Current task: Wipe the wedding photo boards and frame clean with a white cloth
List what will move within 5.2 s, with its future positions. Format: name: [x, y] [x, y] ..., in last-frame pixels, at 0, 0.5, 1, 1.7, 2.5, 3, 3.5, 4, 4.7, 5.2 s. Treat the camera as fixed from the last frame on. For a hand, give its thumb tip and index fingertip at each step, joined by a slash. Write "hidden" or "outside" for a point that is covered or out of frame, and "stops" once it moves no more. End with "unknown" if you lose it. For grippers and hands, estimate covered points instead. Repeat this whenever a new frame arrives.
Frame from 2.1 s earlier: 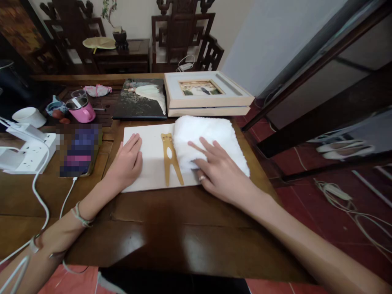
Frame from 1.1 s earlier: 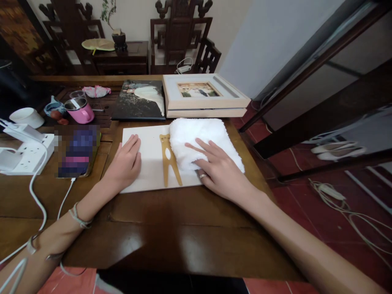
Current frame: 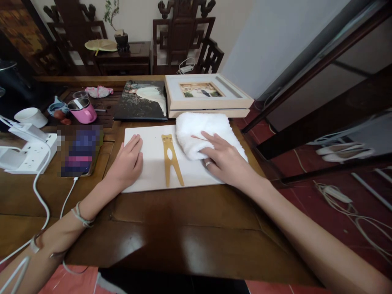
folded white cloth: [207, 136] [207, 155] [209, 158] [206, 141] [206, 142] [207, 150] [208, 134] [215, 169] [211, 189] [188, 136]
left hand: [141, 154]/[143, 141] [140, 150]/[144, 137] [142, 149]/[146, 136] [140, 152]/[143, 140] [140, 152]/[142, 139] [139, 149]/[142, 137] [141, 155]/[144, 142] [135, 147]/[138, 134] [144, 145]/[148, 132] [149, 153]/[150, 138]
right hand: [209, 159]/[194, 157] [217, 183]/[203, 188] [210, 188]/[198, 191] [210, 166]/[196, 165] [210, 168]/[197, 168] [214, 181]/[199, 184] [211, 156]/[196, 153] [229, 205]/[204, 204] [220, 232]/[201, 231] [181, 162]/[165, 154]

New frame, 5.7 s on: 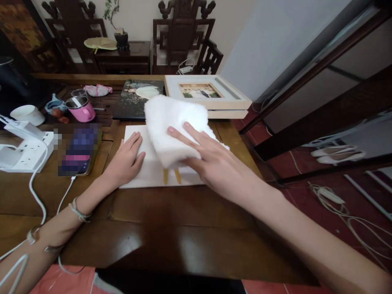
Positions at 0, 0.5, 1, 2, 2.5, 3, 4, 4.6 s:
folded white cloth: [180, 132] [193, 180] [181, 149] [178, 180] [168, 130] [191, 130] [197, 140] [197, 137]
left hand: [143, 154]/[148, 138] [143, 148]/[147, 135] [143, 151]/[145, 137] [140, 139]/[146, 136] [145, 152]/[147, 142] [138, 153]/[139, 142] [143, 155]/[139, 138] [139, 155]/[135, 139]
right hand: [193, 160]/[173, 165] [185, 211]/[182, 220] [173, 175]/[161, 173] [175, 212]/[161, 214] [164, 147]/[149, 143] [195, 148]/[175, 143] [203, 162]/[185, 161] [205, 158]/[187, 156]

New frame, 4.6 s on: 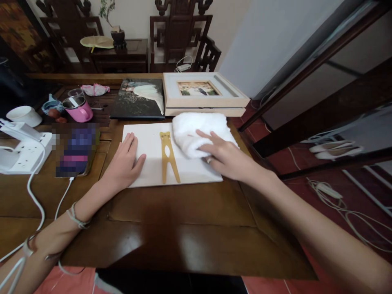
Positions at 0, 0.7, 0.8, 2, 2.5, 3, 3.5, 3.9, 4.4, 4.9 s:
folded white cloth: [202, 136] [207, 158] [202, 142] [194, 157] [185, 155] [189, 159] [186, 141] [188, 166] [191, 137] [196, 146]
left hand: [144, 155]/[139, 138] [147, 151]/[142, 136] [149, 154]/[144, 138] [152, 151]/[147, 134] [146, 152]/[144, 134] [148, 151]/[146, 132] [151, 154]/[144, 137] [146, 151]/[146, 131] [150, 154]/[145, 138] [150, 153]/[145, 137]
right hand: [211, 156]/[192, 155] [221, 182]/[195, 182] [207, 166]/[187, 161] [185, 186]/[173, 183] [195, 180]/[171, 181] [188, 189]/[172, 190] [190, 164]/[168, 161] [191, 197]/[177, 200] [194, 160]/[173, 156] [202, 170]/[181, 167]

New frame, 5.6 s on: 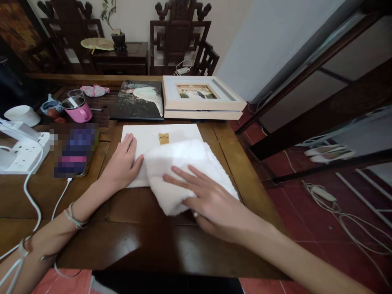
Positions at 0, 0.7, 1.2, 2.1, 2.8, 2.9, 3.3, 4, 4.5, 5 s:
folded white cloth: [187, 176] [187, 175] [186, 149] [198, 153] [203, 151] [202, 165] [200, 160] [203, 174] [206, 158] [199, 152]
left hand: [142, 156]/[138, 139] [143, 156]/[139, 138] [143, 162]/[140, 143] [142, 160]/[136, 143] [140, 162]/[136, 144] [141, 158]/[137, 142] [134, 160]/[130, 142] [135, 157]/[131, 140] unknown
right hand: [198, 207]/[181, 211] [186, 207]/[176, 211] [185, 175]/[164, 169] [200, 179]/[184, 177] [202, 176]/[187, 173] [204, 193]/[190, 195] [218, 185]/[202, 191] [223, 204]/[203, 213] [207, 187]/[191, 186] [207, 176]/[193, 178]

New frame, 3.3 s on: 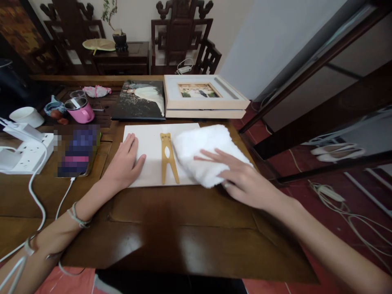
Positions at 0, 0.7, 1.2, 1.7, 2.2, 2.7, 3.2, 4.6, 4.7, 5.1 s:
folded white cloth: [208, 155] [212, 169] [214, 154] [208, 148] [211, 150] [210, 146] [218, 177] [210, 171] [209, 159] [215, 164]
right hand: [227, 179]/[212, 185] [233, 197]/[213, 206] [216, 182]/[200, 181] [216, 171]/[201, 174] [215, 177]/[201, 178] [217, 166]/[204, 169] [228, 209]/[216, 217] [222, 199]/[212, 209] [218, 181]/[209, 189] [215, 192]/[202, 195]

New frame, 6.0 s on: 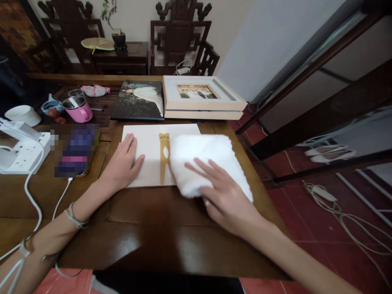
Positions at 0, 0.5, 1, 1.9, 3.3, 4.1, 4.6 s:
folded white cloth: [207, 166] [198, 164] [205, 172] [208, 178] [193, 178] [184, 150] hidden
left hand: [143, 156]/[140, 138] [140, 155]/[134, 138] [141, 156]/[137, 138] [145, 159]/[140, 142] [135, 155]/[130, 138] [45, 97]/[71, 98] [69, 182]/[97, 137]
right hand: [209, 198]/[196, 202] [212, 186]/[202, 194] [215, 200]/[201, 206] [226, 202]/[202, 206] [220, 207]/[198, 211] [171, 190]/[170, 204] unknown

